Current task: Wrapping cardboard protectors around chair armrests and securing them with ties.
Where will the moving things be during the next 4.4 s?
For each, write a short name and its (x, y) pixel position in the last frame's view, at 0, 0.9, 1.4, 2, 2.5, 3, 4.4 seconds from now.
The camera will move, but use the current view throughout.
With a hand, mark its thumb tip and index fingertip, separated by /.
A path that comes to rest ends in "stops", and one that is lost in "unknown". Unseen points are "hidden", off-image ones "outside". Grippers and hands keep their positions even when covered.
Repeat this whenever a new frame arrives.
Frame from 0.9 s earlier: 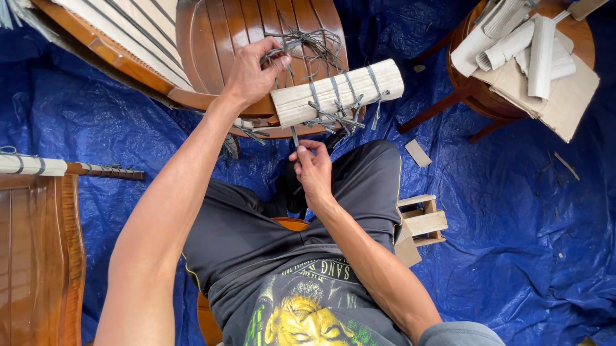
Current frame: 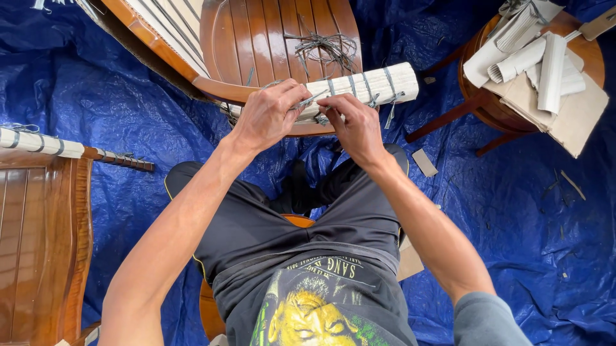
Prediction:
gray plastic tie strip: (310, 101) (307, 106) (312, 106) (309, 104) (305, 101) (309, 95) (312, 114)
left hand: (300, 108)/(306, 96) (311, 117)/(304, 101) (312, 112)/(308, 106) (288, 90)/(291, 96) (312, 105)/(312, 93) (313, 105)/(305, 101) (314, 126)/(311, 125)
right hand: (325, 107)/(322, 99) (314, 103)/(315, 99) (322, 113)/(324, 104) (322, 106)/(325, 97) (320, 109)/(323, 99) (316, 104)/(318, 98) (312, 98)/(317, 93)

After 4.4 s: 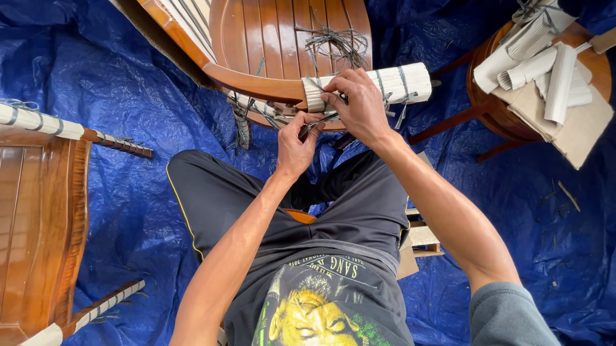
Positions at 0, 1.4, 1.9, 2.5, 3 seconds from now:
gray plastic tie strip: (321, 111) (317, 98) (319, 104) stops
left hand: (323, 124)/(320, 123) (320, 96)/(314, 92) (322, 116)/(320, 92) (321, 113)/(310, 95) (313, 106)/(320, 98)
right hand: (323, 95)/(328, 91) (322, 106)/(319, 100) (322, 110)/(326, 111) (331, 117)/(328, 105) (327, 115)/(329, 103)

